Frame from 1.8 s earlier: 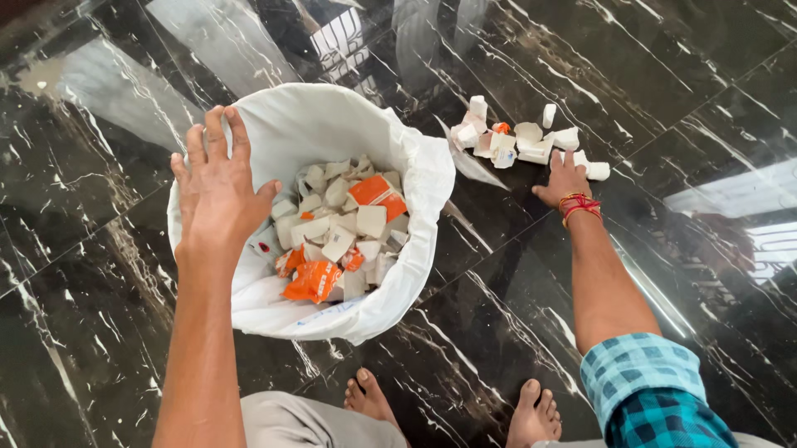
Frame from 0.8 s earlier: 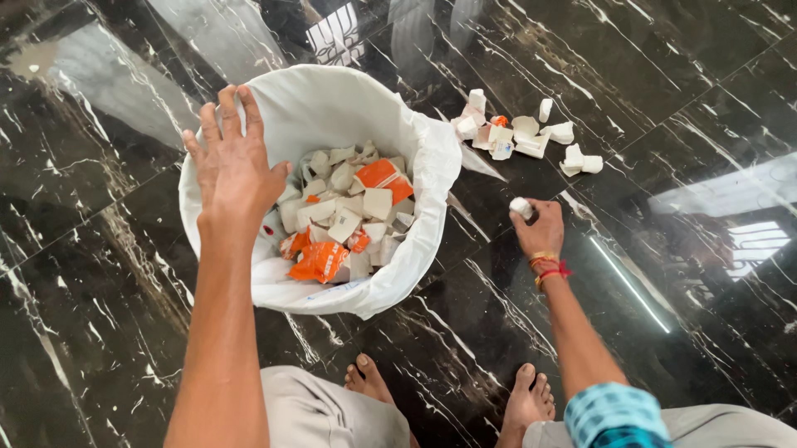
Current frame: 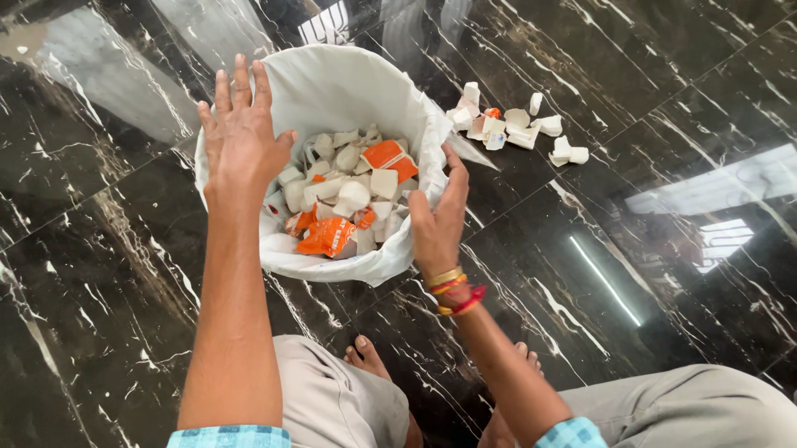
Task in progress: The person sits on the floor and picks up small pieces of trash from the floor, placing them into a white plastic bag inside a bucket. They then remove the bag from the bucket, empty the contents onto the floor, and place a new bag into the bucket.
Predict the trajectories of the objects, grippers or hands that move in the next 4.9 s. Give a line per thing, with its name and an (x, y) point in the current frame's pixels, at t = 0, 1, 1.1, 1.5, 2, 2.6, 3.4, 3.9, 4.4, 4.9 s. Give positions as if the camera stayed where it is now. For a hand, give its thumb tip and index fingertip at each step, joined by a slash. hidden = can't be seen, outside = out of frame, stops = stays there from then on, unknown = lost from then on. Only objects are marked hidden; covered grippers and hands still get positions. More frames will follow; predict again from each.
white rectangular paper scrap: hidden hidden hidden hidden hidden hidden (504, 194) (457, 184) (400, 173) (400, 173)
left hand: (294, 135)/(255, 60) (281, 143)/(220, 81) (284, 142)/(223, 80) (276, 122)/(232, 56) (286, 119)/(242, 42) (287, 124)/(243, 45) (280, 118)/(241, 49) (292, 121)/(247, 49) (294, 118)/(255, 48) (295, 122)/(256, 52)
right hand: (417, 188)/(446, 138) (470, 170)/(474, 160) (459, 200)/(465, 192) (463, 219)/(464, 209) (440, 191)/(442, 176) (454, 208)/(445, 189) (509, 201)/(502, 198) (427, 171)/(433, 153) (482, 222)/(485, 202) (469, 220)/(470, 201)

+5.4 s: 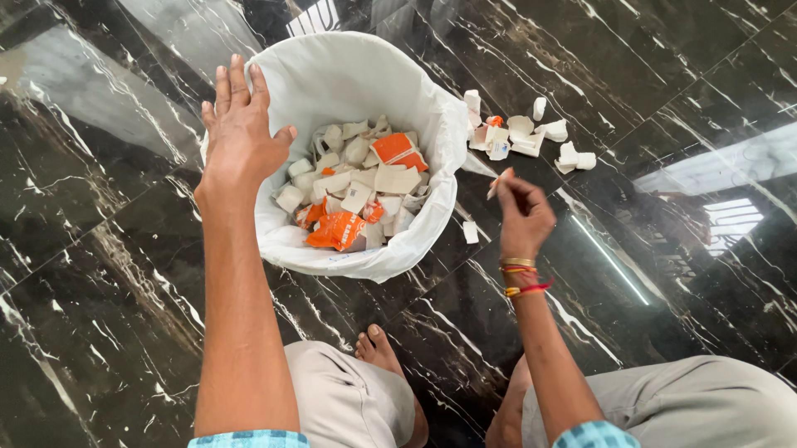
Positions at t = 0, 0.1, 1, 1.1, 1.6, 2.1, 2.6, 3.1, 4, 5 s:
crumpled orange and white printed scrap: (499, 184) (504, 159) (379, 208) stops
white paper scrap marked A20: (470, 231) (470, 231) (469, 227) (469, 230) (477, 234) (410, 176) (388, 196) stops
white tapered paper scrap: (568, 152) (568, 152) (568, 152) (568, 152) (568, 152) (568, 152) (568, 152) (556, 155) (527, 178) (393, 165)
small white folded paper scrap: (564, 165) (564, 165) (564, 165) (564, 165) (564, 165) (564, 165) (564, 165) (552, 168) (503, 207) (502, 209)
right hand: (503, 184)/(507, 178) (508, 172)/(519, 166) (465, 245)/(459, 216) (467, 252)/(460, 224) (488, 232)/(490, 226) (417, 175)/(423, 160) (491, 198)/(502, 179) (534, 188)/(554, 149) (537, 178)/(532, 176) (505, 218)/(504, 204)

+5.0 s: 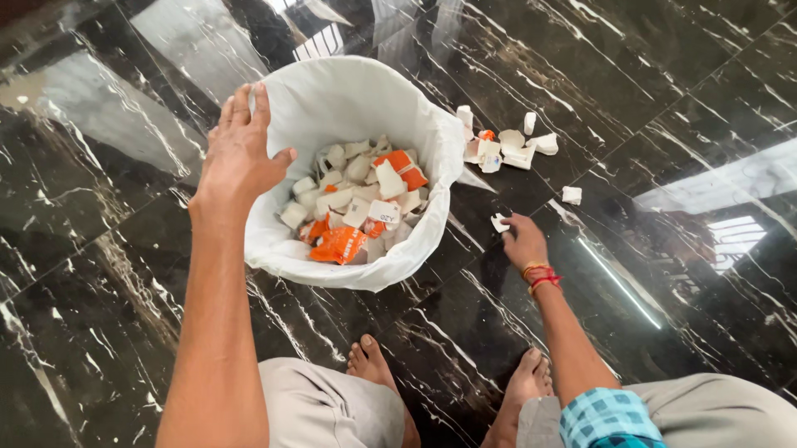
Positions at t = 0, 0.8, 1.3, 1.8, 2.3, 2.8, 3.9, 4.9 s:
small white folded paper scrap: (501, 223) (505, 199) (373, 173) hidden hidden hidden hidden hidden
white squarish curled paper scrap: (572, 195) (572, 195) (572, 195) (572, 195) (548, 201) (502, 159) (422, 184) (422, 184)
white paper scrap with blue logo: (489, 161) (489, 161) (489, 161) (489, 161) (489, 161) hidden (488, 164) (439, 151)
right hand: (503, 232)/(503, 218) (511, 202)/(515, 194) (432, 160)/(435, 131) (533, 217)/(552, 192) (542, 227)/(548, 207) (495, 177)/(510, 158) (477, 179)/(490, 168) (459, 160)/(462, 148)

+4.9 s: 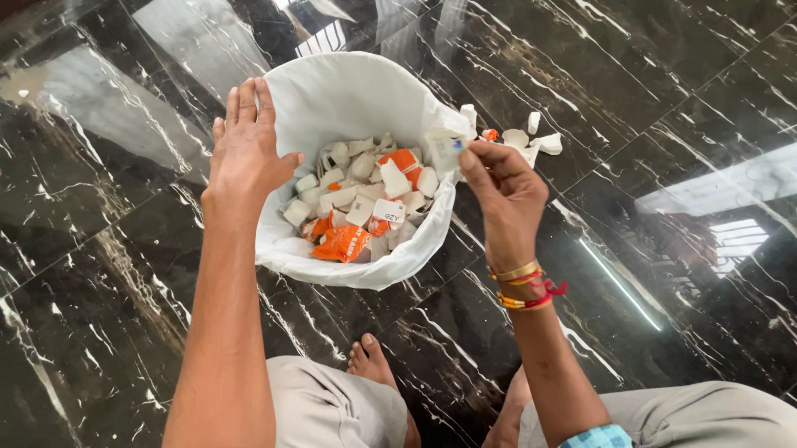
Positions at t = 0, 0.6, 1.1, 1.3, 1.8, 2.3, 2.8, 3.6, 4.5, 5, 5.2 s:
white paper scrap with blue logo: (446, 147) (407, 204) stops
white paper scrap with orange stripe: hidden hidden hidden (509, 174) (514, 205) (466, 238) (468, 226) (364, 184) stops
white torn paper scrap: hidden (492, 154) (492, 154) (490, 171) (482, 223) (482, 223) (482, 223) (482, 223) (503, 207) (439, 154) (364, 196)
right hand: (467, 157)/(470, 144) (488, 204)/(492, 189) (490, 173)/(495, 165) (502, 188)/(509, 182) (525, 218)/(522, 211) (482, 244)/(486, 235) (471, 230)/(478, 220) (498, 171)/(499, 159) (508, 211)/(514, 202) (440, 168)/(456, 136) (464, 161)/(470, 141)

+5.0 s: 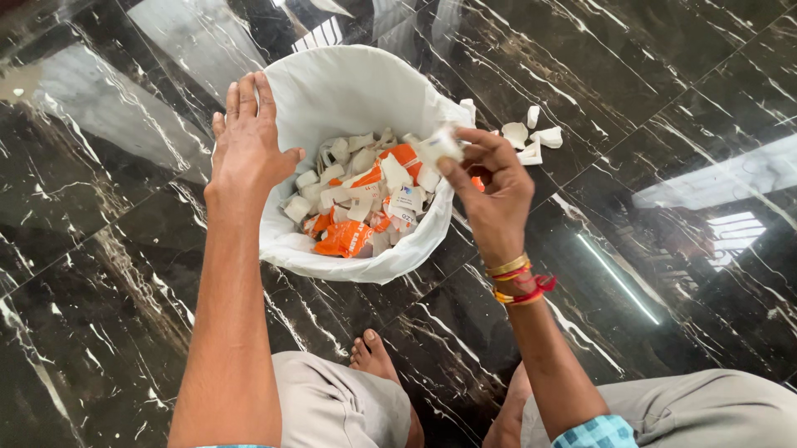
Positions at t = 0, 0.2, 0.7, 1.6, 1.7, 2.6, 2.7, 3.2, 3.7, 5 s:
white torn paper scrap: (440, 147) (365, 190) (365, 190) (365, 190) (365, 190) hidden hidden hidden hidden hidden
orange paper scrap: (477, 184) (477, 184) (477, 184) (506, 160) (500, 154) (367, 201) stops
large crumpled white and orange scrap: hidden hidden hidden hidden hidden (462, 135) (463, 129) (469, 182) (511, 185) (403, 153)
right hand: (442, 160)/(458, 128) (465, 153)/(471, 133) (473, 227)/(478, 208) (519, 170)/(506, 174) (523, 161)/(507, 169) (447, 174)/(460, 141) (443, 157)/(451, 133) (470, 202)/(470, 196) (529, 174)/(516, 169) (412, 156)/(433, 94)

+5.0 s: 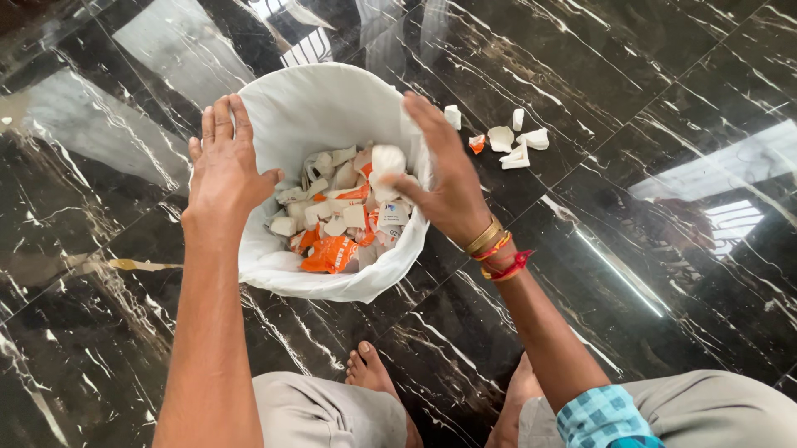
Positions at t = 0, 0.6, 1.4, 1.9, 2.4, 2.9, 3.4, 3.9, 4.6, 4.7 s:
large crumpled white and orange scrap: (387, 168) (401, 215) stops
long folded white paper scrap: (516, 157) (516, 157) (507, 198) (496, 106) (363, 163) (387, 192) stops
rounded white paper scrap: (501, 138) (501, 138) (501, 138) (501, 138) (501, 138) (501, 138) (501, 138) (501, 140) (475, 153) (455, 149)
right hand: (395, 172)/(412, 108) (492, 206)/(500, 181) (504, 209)/(503, 188) (502, 105)/(507, 88) (374, 172)/(371, 141) (452, 145)/(455, 130) (490, 192)/(499, 167) (489, 186)/(504, 157) (493, 178)/(504, 156) (472, 172)/(477, 152)

